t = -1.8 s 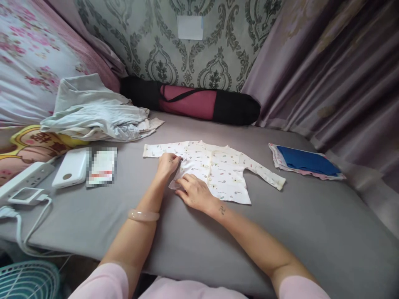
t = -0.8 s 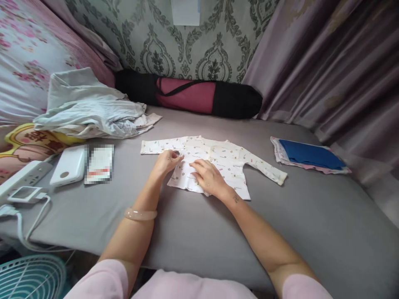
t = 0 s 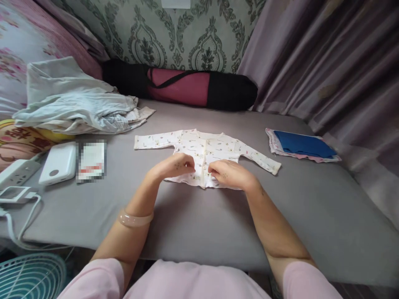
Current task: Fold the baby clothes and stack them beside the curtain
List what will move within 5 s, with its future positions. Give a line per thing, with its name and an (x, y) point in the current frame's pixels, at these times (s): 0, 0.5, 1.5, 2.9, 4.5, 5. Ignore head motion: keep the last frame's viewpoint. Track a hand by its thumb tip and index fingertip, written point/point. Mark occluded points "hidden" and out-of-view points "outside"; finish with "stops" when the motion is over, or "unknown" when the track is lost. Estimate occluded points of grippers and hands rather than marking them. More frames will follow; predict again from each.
white patterned baby shirt: (204, 158) (205, 157) (206, 157) (203, 158) (216, 162) (210, 161)
left hand: (192, 170)/(192, 172) (200, 189)/(200, 183) (202, 184)/(201, 190) (210, 182)/(212, 167) unknown
right hand: (213, 175)/(210, 179) (205, 188)/(205, 183) (216, 185)/(207, 188) (283, 167)/(278, 165) (245, 126)/(243, 125) (246, 126)/(244, 126)

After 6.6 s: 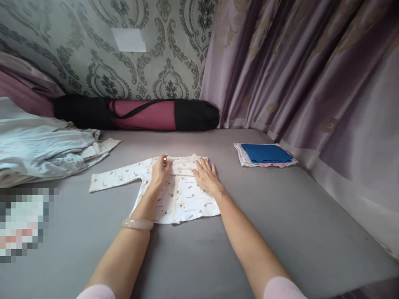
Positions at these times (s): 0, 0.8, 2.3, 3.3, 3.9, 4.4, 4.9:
left hand: (171, 162)/(168, 156) (169, 163)/(172, 161) (167, 165)/(173, 159) (167, 172)/(173, 165) (166, 170)/(171, 167) (155, 164)/(160, 158) (109, 172)/(105, 168)
right hand: (194, 170)/(196, 161) (213, 160)/(208, 157) (180, 170)/(180, 160) (189, 170)/(198, 161) (193, 164)/(200, 156) (178, 167)/(181, 159) (164, 171)/(169, 160)

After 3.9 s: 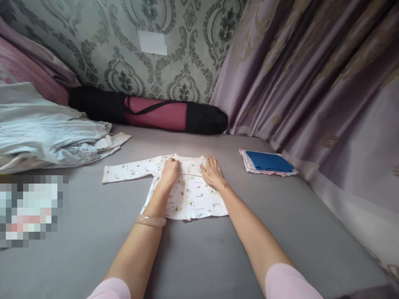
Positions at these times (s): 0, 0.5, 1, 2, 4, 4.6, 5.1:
left hand: (176, 169)/(180, 166) (168, 161)/(172, 156) (123, 165)/(118, 161) (112, 149)/(111, 155) unknown
right hand: (202, 165)/(208, 158) (188, 166)/(190, 159) (176, 169)/(180, 159) (159, 166)/(163, 157) (195, 156)/(185, 159) (195, 167)/(192, 157) (200, 167)/(199, 156)

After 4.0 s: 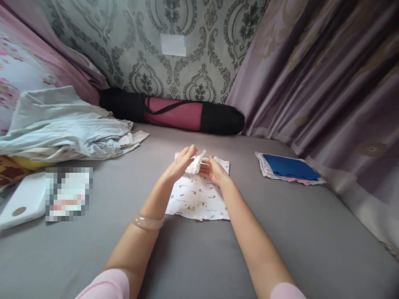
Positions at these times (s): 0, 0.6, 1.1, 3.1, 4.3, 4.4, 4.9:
right hand: (208, 157)/(199, 160) (208, 168)/(205, 158) (213, 169)/(213, 158) (203, 173)/(204, 163) (197, 168)/(199, 159) (195, 167)/(198, 158) (183, 167)/(188, 158)

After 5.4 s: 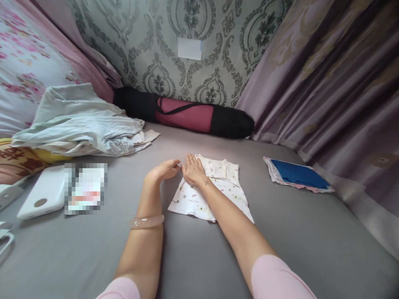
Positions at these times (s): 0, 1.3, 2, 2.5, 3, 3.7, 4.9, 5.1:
left hand: (178, 167)/(180, 165) (190, 172)/(190, 169) (190, 184)/(182, 184) (187, 203)/(178, 183) (179, 214)/(185, 202) (183, 211)/(195, 210) (198, 173)/(197, 172) (196, 168)/(190, 163)
right hand: (182, 165)/(187, 156) (242, 176)/(242, 168) (243, 199)/(245, 199) (246, 213)/(243, 199) (253, 225)/(241, 212) (249, 217)/(232, 213) (243, 184)/(236, 183) (241, 180)/(238, 180)

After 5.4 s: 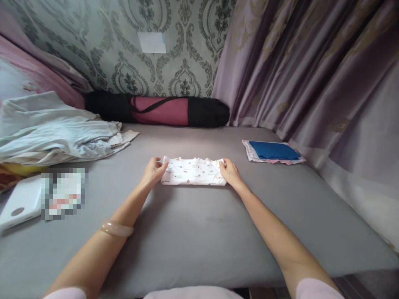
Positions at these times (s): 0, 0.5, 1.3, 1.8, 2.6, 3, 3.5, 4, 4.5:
left hand: (168, 162)/(161, 160) (167, 174)/(164, 167) (188, 171)/(192, 165) (188, 171)/(180, 160) (175, 170)/(173, 161) (190, 173)/(187, 162) (194, 174)/(191, 165) (188, 169)/(187, 161) (191, 170)/(192, 161)
right hand: (221, 163)/(221, 161) (222, 176)/(222, 172) (192, 171)/(191, 162) (195, 170)/(199, 160) (227, 161)/(224, 158) (212, 168)/(213, 158) (208, 171)/(211, 162) (192, 169)/(194, 159) (194, 171)/(193, 160)

